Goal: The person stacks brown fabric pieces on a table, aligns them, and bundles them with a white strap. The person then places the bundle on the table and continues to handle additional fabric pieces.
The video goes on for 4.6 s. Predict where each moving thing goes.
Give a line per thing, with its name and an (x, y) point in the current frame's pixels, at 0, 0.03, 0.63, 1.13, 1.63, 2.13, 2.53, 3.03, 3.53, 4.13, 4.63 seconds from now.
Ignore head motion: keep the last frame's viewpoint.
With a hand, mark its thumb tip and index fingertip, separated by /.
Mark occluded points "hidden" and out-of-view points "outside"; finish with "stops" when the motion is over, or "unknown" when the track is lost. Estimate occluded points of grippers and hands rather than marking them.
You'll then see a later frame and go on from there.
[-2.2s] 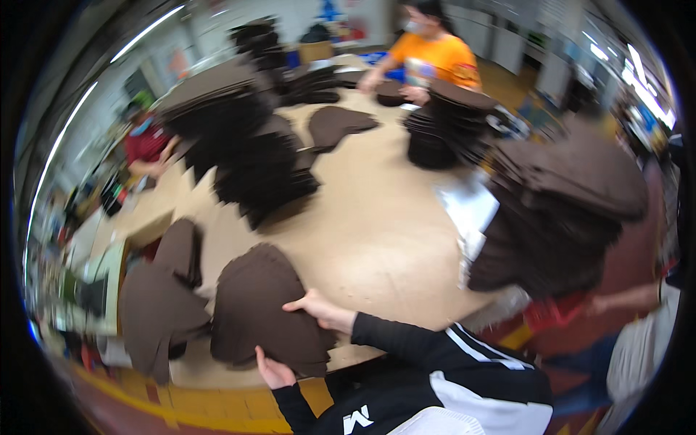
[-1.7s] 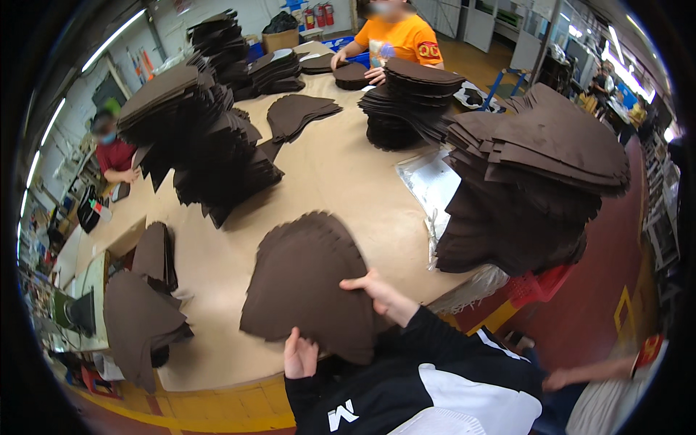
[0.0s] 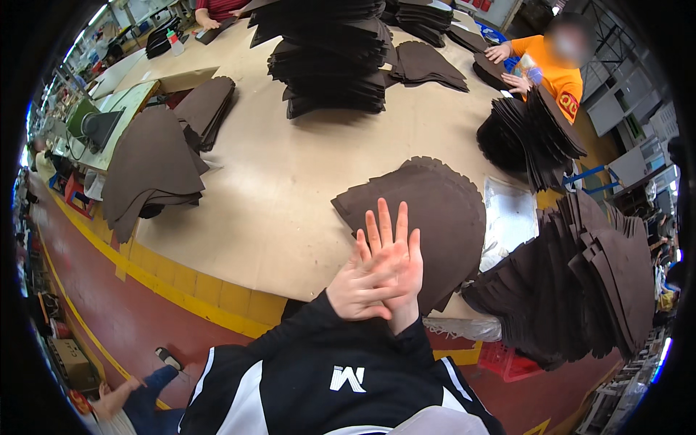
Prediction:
stack of brown fabric pieces: (430, 223) (430, 223) (421, 214) stops
stack of brown fabric pieces: (150, 163) (150, 163) (150, 163) (150, 163) (153, 150) (170, 159) (276, 201) (295, 211) (276, 217) (261, 199) (264, 205)
left hand: (373, 290)/(376, 245) (383, 290)/(389, 251) (369, 196)/(359, 179) (206, 203)/(197, 207) (143, 162)/(133, 175) (169, 205)/(158, 198) (223, 253)/(240, 214) (265, 243)/(224, 201) (251, 241)/(222, 205) (243, 237)/(210, 213) (244, 247)/(209, 227)
right hand: (424, 229)/(407, 201) (425, 230)/(405, 202) (396, 283)/(401, 261) (447, 260)/(464, 235) (352, 260)/(351, 241) (322, 272)/(317, 238) (311, 240)/(324, 190) (327, 233)/(332, 187) (300, 228)/(309, 183) (295, 206)/(300, 181) (298, 218)/(302, 183)

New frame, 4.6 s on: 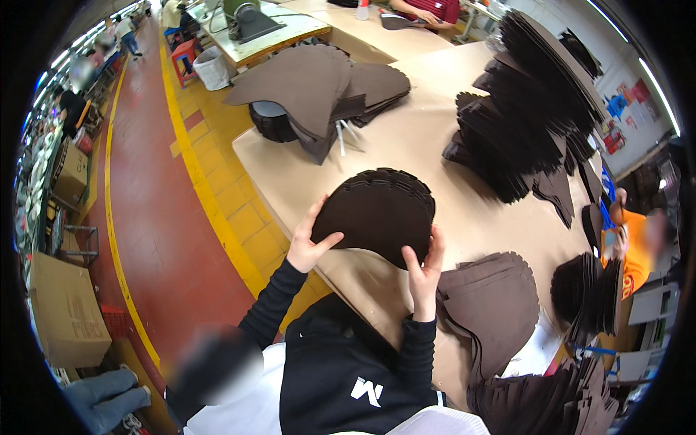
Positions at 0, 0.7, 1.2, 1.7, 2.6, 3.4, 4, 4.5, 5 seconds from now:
stack of brown fabric pieces: (377, 214) (371, 215) (358, 207) (339, 203) (337, 221) stops
brown fabric piece: hidden hidden (457, 195) (437, 208) (437, 208) hidden hidden hidden hidden
stack of brown fabric pieces: (296, 85) (296, 85) (296, 85) (296, 85) (321, 91) (447, 208) (454, 204) (441, 207) (441, 207)
thick stack of brown fabric pieces: (378, 87) (378, 87) (378, 87) (378, 87) (378, 87) (378, 87) (364, 84) (366, 78) (422, 185)
left hand: (339, 236)/(321, 196) (333, 231)/(319, 195) (326, 226)/(317, 208) (296, 209)/(289, 183) (320, 139)/(324, 119) (370, 148)/(380, 129) (358, 107)/(362, 94) (363, 100)/(362, 90) (400, 237)/(412, 209)
right hand: (404, 248)/(428, 223) (398, 253)/(403, 244) (482, 216)/(499, 205) (365, 223)/(374, 207) (393, 217)/(378, 190) (465, 234)/(467, 224) (464, 229)/(471, 225) (480, 229)/(498, 225) (435, 215)/(417, 211)

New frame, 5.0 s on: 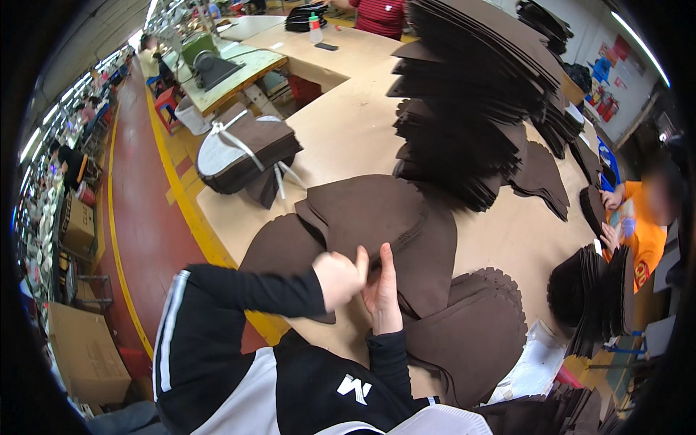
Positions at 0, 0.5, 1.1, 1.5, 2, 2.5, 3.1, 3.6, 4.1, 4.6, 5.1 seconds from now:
thick stack of brown fabric pieces: (364, 215) (365, 230) (283, 267) (268, 287) (252, 257) (249, 262) (229, 262) (238, 227) (258, 231) (248, 237) (263, 254)
left hand: (349, 271)/(358, 241) (231, 242)/(239, 245) (261, 269)/(257, 261) (248, 302)/(253, 289) (253, 278)/(232, 217) (254, 285)/(236, 225) (245, 277)/(226, 234) (252, 257)/(227, 201) (259, 251)/(230, 208) (251, 263)/(228, 230) (228, 335)/(262, 277)
right hand: (386, 244)/(375, 239) (385, 263)/(382, 244) (327, 287)/(347, 266) (302, 303)/(321, 276) (298, 293)/(344, 237) (282, 288)/(306, 244) (243, 294)/(280, 217) (266, 240)/(283, 189) (301, 245)/(321, 190) (288, 251)/(293, 214) (303, 254)/(302, 212)

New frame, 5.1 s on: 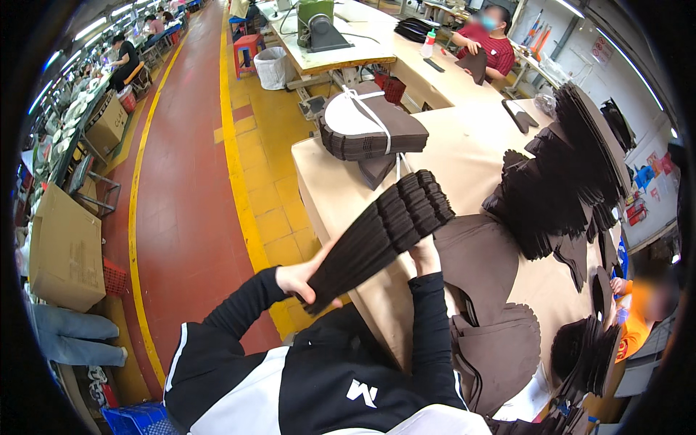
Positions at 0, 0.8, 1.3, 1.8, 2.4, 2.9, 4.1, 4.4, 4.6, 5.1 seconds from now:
thick stack of brown fabric pieces: (386, 232) (416, 260) (412, 256) (408, 252) (403, 250) (393, 250) (404, 251) (407, 252) stops
left hand: (312, 303)/(353, 253) (377, 325)/(373, 257) (378, 323)/(380, 264) (374, 320)/(376, 269) stops
right hand: (395, 243)/(402, 206) (453, 270)/(449, 247) (423, 310)/(445, 282) (423, 292)/(430, 282) (419, 288)/(428, 276) (422, 296)/(476, 280) (419, 290)/(432, 278) (426, 290)/(441, 275) (419, 289)/(434, 270) (406, 285)/(420, 273)

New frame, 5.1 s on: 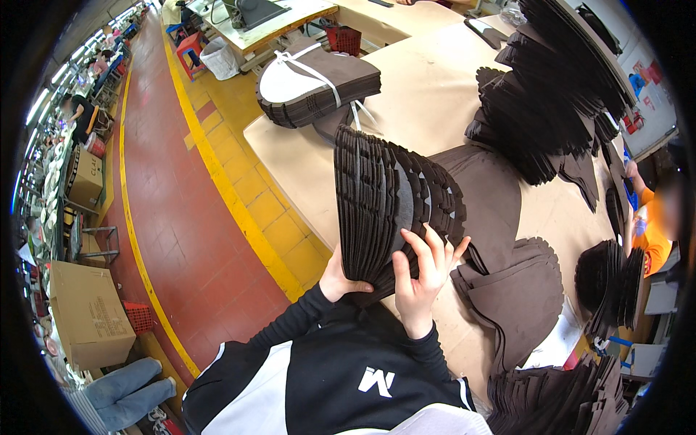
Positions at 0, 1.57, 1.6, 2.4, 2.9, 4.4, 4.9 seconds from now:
thick stack of brown fabric pieces: (395, 209) (396, 210) (396, 210) (396, 204) (396, 204) (430, 215) (413, 211)
brown fabric piece: hidden hidden hidden hidden hidden (339, 53) (329, 78)
left hand: (373, 291)/(359, 233) (373, 299)/(358, 233) (373, 300)/(358, 233) (376, 295)/(356, 225) (379, 293)/(355, 223) (275, 87)/(279, 74) (385, 140)/(387, 157)
right hand: (390, 251)/(404, 234) (388, 253)/(395, 238) (386, 254)/(392, 238) (376, 247)/(383, 232) (372, 249)/(380, 233) (420, 260)/(478, 248) (405, 261)/(461, 237)

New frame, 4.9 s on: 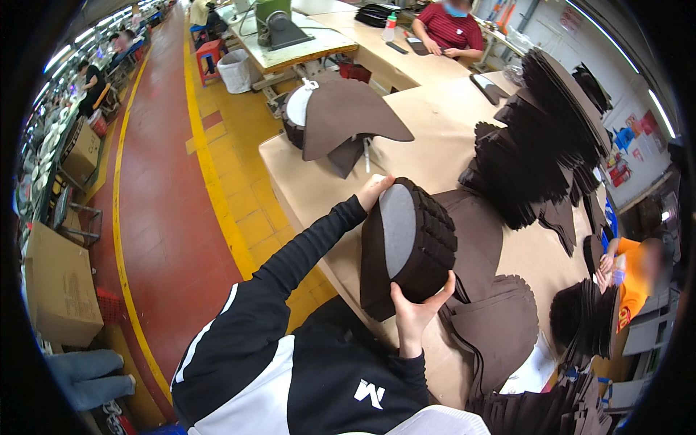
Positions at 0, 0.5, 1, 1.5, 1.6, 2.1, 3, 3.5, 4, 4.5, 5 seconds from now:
thick stack of brown fabric pieces: (409, 241) (403, 260) (388, 261) (396, 268) (396, 268) (404, 240) (389, 266) (398, 264) stops
left hand: (392, 177)/(391, 192) (355, 209)/(378, 211) (345, 217)/(375, 212) (355, 242)/(367, 228) (356, 238)/(367, 226) (370, 221)/(401, 233) (378, 231)/(402, 241) (365, 226)/(405, 230) stops
right hand: (397, 285)/(449, 268) (388, 301)/(442, 278) (373, 306)/(418, 286) (396, 305)/(430, 279) (397, 304)/(429, 278) (382, 285)/(418, 268) (412, 290)/(430, 263) (422, 287)/(420, 274) (421, 286)/(419, 278) (418, 289)/(419, 280) (407, 287)/(415, 280)

